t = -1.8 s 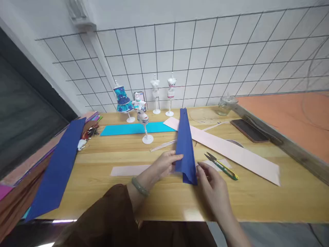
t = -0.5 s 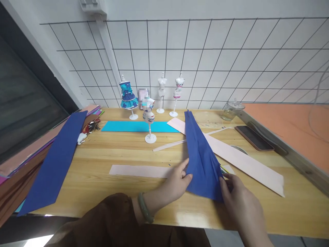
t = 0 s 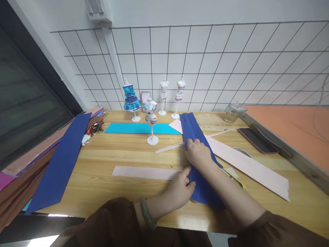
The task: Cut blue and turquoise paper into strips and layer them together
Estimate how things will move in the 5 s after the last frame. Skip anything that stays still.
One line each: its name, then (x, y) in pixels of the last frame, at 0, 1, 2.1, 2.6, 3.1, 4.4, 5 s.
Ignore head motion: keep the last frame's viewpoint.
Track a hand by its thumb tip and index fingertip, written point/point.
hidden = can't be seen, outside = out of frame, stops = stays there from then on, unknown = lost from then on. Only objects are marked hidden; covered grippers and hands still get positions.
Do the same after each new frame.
yellow and black thread snips: (234, 178) (234, 178) hidden hidden (283, 229) (213, 231) (212, 229)
left hand: (195, 184)/(198, 170) (201, 188)/(198, 182) (197, 179)/(196, 175) (197, 181)/(197, 172) (204, 187)/(201, 180) (206, 199)/(203, 191) (206, 200)/(203, 191)
right hand: (186, 149)/(190, 145) (203, 145)/(205, 144) (240, 148)/(240, 146) (232, 178)/(227, 175) (268, 223)/(274, 242) (213, 212)/(198, 217) (213, 213)/(199, 219)

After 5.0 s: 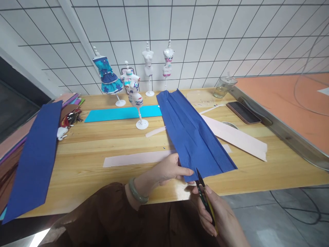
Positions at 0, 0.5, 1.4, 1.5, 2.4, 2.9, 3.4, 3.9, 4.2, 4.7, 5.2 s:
yellow and black thread snips: (205, 199) (203, 196) (200, 186) (199, 186) (196, 184) (195, 183) (192, 176) (191, 175) (191, 176) (192, 177) (218, 191)
left hand: (199, 176)/(195, 167) (199, 175)/(196, 166) (197, 174)/(196, 166) (197, 174)/(196, 166) (197, 174)/(195, 167) (193, 162)/(192, 154) (193, 165)/(193, 159) (193, 164)/(193, 161) (194, 165)/(193, 160) (190, 158)/(188, 151) (190, 160)/(188, 150)
right hand: (205, 185)/(192, 191) (204, 184)/(193, 192) (201, 178)/(192, 186) (200, 178)/(191, 185) (198, 175)/(191, 188) (198, 176)/(190, 185) (197, 169)/(189, 182) (196, 170)/(189, 182) (195, 169)/(190, 181) (197, 171)/(188, 180) (218, 179)/(211, 196)

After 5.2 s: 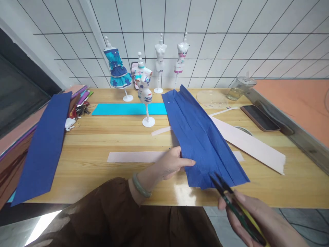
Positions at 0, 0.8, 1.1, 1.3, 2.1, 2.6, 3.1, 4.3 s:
creased dark blue paper sheet: (199, 137) (201, 140) (201, 138) (201, 138) (201, 138) (205, 139) (205, 142) (207, 144)
yellow and black thread snips: (238, 209) (212, 192) (207, 185) (205, 182) (204, 181) (204, 181) (204, 182) (204, 179)
left hand: (200, 165)/(197, 154) (198, 166)/(196, 157) (199, 166)/(196, 158) (198, 167)/(196, 160) (199, 167)/(197, 158) (200, 168)/(198, 160) (199, 159)/(195, 152) (201, 165)/(200, 158)
right hand: (230, 190)/(220, 207) (207, 175)/(208, 209) (204, 170)/(202, 202) (203, 168)/(201, 199) (201, 167)/(202, 196) (200, 167)/(201, 191) (203, 170)/(204, 200) (201, 166)/(201, 193)

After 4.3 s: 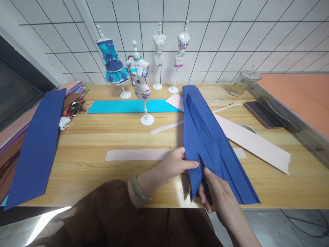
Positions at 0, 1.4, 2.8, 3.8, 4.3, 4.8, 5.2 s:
yellow and black thread snips: (206, 181) (207, 183) (205, 182) (203, 176) (202, 175) (202, 176) (203, 178)
left hand: (203, 166)/(202, 159) (201, 163)/(197, 155) (200, 162)/(197, 155) (196, 160)/(194, 152) (196, 159)/(194, 151) (197, 160)/(194, 152) (193, 156)/(192, 148)
right hand: (203, 168)/(202, 196) (205, 169)/(205, 199) (201, 168)/(204, 195) (200, 162)/(204, 195) (197, 161)/(202, 192) (198, 161)/(204, 189) (198, 165)/(205, 194)

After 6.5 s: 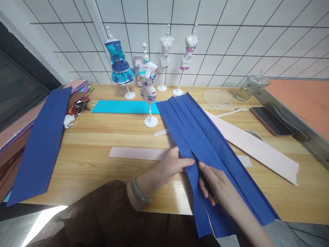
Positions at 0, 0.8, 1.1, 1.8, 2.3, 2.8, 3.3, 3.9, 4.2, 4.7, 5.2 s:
creased dark blue paper sheet: (210, 153) (210, 155) (210, 155) (209, 155) (209, 156) (210, 155) (209, 154) (208, 153) (209, 154) (210, 161) (214, 165)
yellow and black thread snips: (204, 178) (204, 179) (202, 175) (200, 173) (201, 176) (199, 172) (198, 168) (197, 168) (200, 168) (243, 188) (260, 171)
left hand: (198, 163)/(196, 154) (193, 158)/(193, 150) (193, 159)/(193, 150) (193, 159)/(192, 151) (187, 153)/(187, 147) (189, 156)/(189, 150) (189, 156)/(189, 149) (189, 155)/(188, 148) (188, 156)/(188, 148) (193, 154)/(192, 151) (181, 144)/(183, 145)
right hand: (198, 162)/(204, 190) (199, 163)/(207, 194) (196, 158)/(203, 187) (193, 157)/(201, 183) (194, 160)/(202, 187) (193, 155)/(201, 184) (192, 153)/(200, 180) (190, 153)/(200, 179) (194, 155)/(201, 180) (241, 177)/(229, 187) (248, 175)/(249, 174)

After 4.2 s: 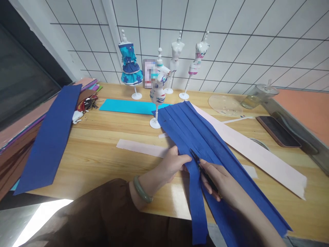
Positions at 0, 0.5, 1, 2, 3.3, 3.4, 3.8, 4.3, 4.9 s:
creased dark blue paper sheet: (215, 159) (215, 166) (219, 171) (227, 177) (226, 171) stops
yellow and black thread snips: (205, 172) (249, 196) (265, 181) (240, 203) (208, 184) stops
left hand: (193, 160)/(193, 151) (198, 158)/(196, 155) (186, 147)/(187, 148) (196, 159)/(196, 157) (199, 164)/(196, 157) stops
right hand: (199, 159)/(205, 185) (247, 185)/(234, 194) (253, 184)/(254, 183) (245, 197)/(226, 205) (204, 167)/(196, 181) (204, 167)/(196, 180) (205, 167)/(195, 180) (204, 166)/(197, 181) (202, 166)/(198, 181)

